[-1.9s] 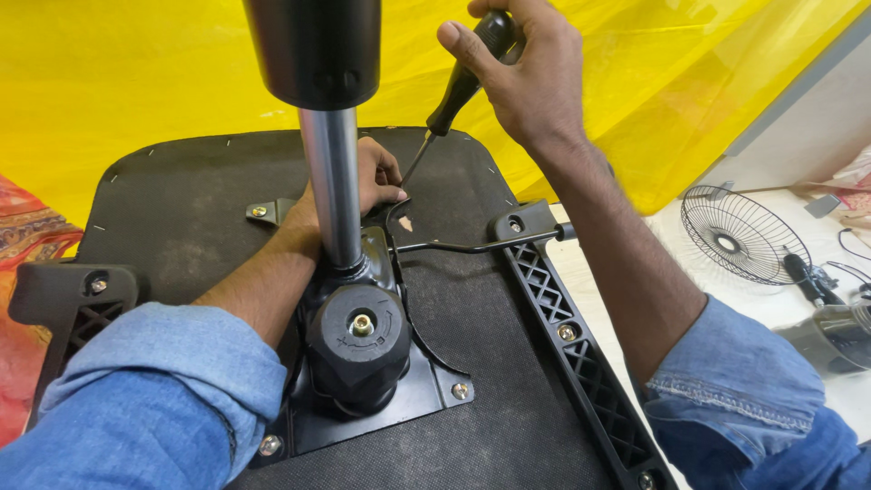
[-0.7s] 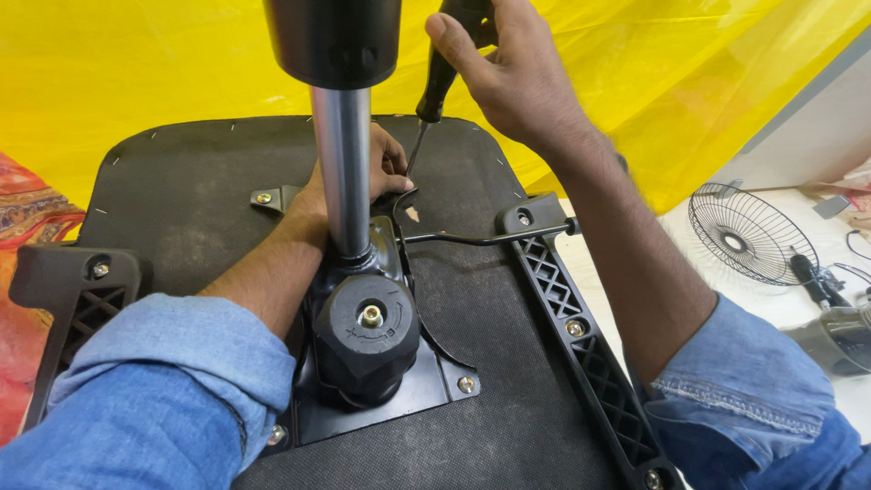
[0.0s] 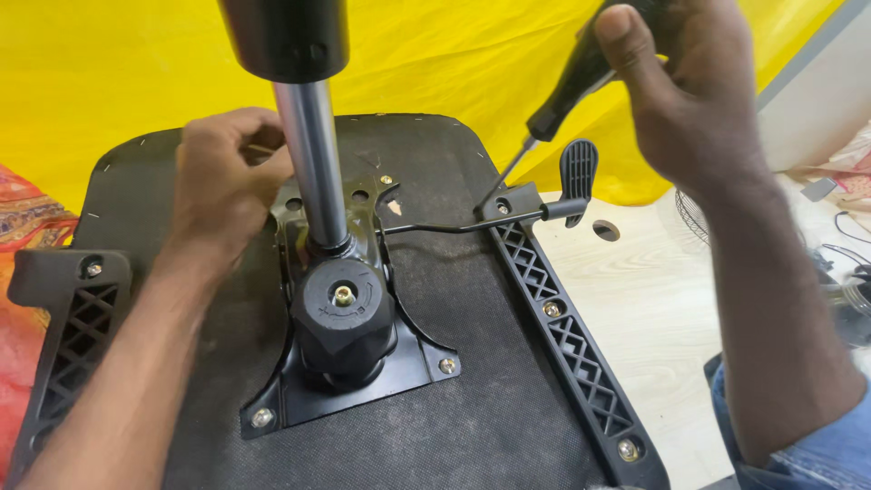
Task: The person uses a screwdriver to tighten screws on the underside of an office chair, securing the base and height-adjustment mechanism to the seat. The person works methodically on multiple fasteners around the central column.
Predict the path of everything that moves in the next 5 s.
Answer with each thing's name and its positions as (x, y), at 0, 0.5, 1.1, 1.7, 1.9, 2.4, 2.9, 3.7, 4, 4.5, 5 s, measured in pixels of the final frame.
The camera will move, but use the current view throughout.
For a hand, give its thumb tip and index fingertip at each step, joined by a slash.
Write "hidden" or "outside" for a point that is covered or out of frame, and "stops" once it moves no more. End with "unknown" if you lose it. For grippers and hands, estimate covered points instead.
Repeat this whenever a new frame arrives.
black-handled screwdriver: (572, 86) (612, 99) (594, 109) (590, 108) (592, 105) (587, 104) (597, 103) (593, 108) (593, 103) stops
left hand: (309, 148)/(309, 141) (518, 281)/(485, 252) (529, 214)/(523, 202) (526, 213)/(516, 198) (526, 211)/(515, 199) (525, 208)/(513, 195) (514, 196)/(515, 198) (528, 208)/(517, 202) stops
right hand: (612, 26)/(602, 25) (633, 44)/(655, 9) (598, 70)/(625, 13) (591, 74)/(617, 16) (596, 69)/(621, 14) (587, 74)/(605, 18) (611, 63)/(629, 13) (597, 62)/(625, 8) (615, 62)/outside (603, 78)/outside (590, 81)/outside

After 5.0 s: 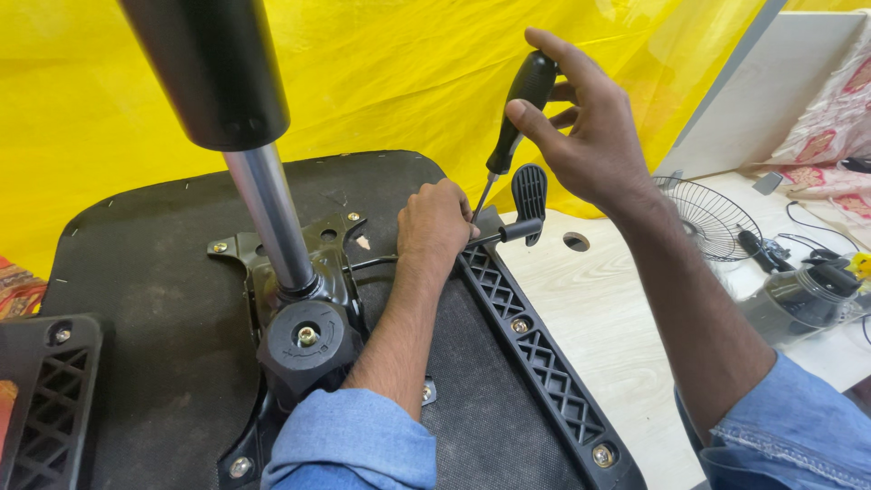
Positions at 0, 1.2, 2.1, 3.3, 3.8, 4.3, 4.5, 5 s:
black-handled screwdriver: (512, 129) (506, 125) (501, 127) (662, 242) (642, 265) (635, 275) (643, 277) (649, 280)
left hand: (479, 232)/(467, 225) (479, 232)/(467, 221) (477, 232)/(467, 222) (542, 375)/(517, 316) (532, 342)/(524, 328) (538, 341)/(523, 332) (539, 346)/(524, 334) (543, 352)/(528, 341)
right hand: (511, 111)/(531, 33) (497, 144)/(524, 38) (480, 133)/(520, 41) (655, 241)/(760, 164) (634, 258)/(741, 189) (622, 266)/(742, 201) (640, 267)/(756, 211) (646, 267)/(763, 217)

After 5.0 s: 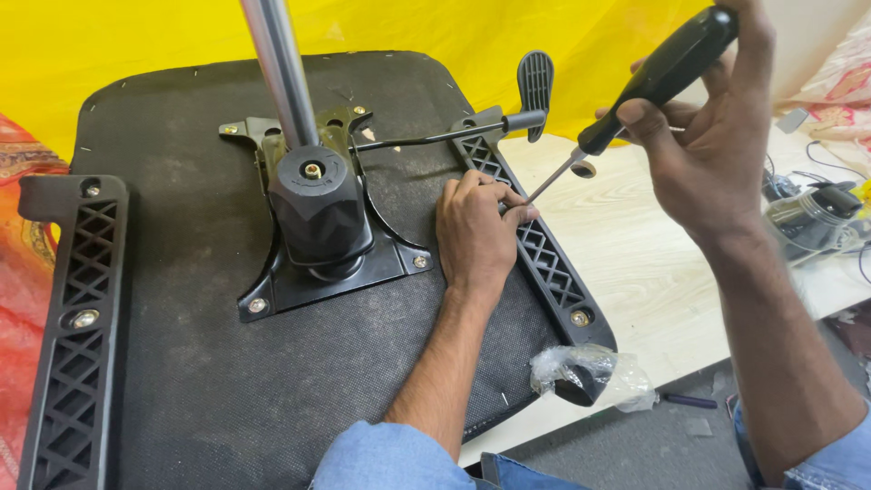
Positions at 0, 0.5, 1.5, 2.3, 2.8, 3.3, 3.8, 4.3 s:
black-handled screwdriver: (626, 110) (605, 98) (611, 93) (585, 92) (594, 98) (611, 93) (601, 92) (600, 94)
right hand: (627, 108)/(721, 19) (581, 100)/outside (591, 99)/outside (546, 72)/outside (591, 86)/outside (602, 57)/outside (593, 62)/outside (602, 68)/outside

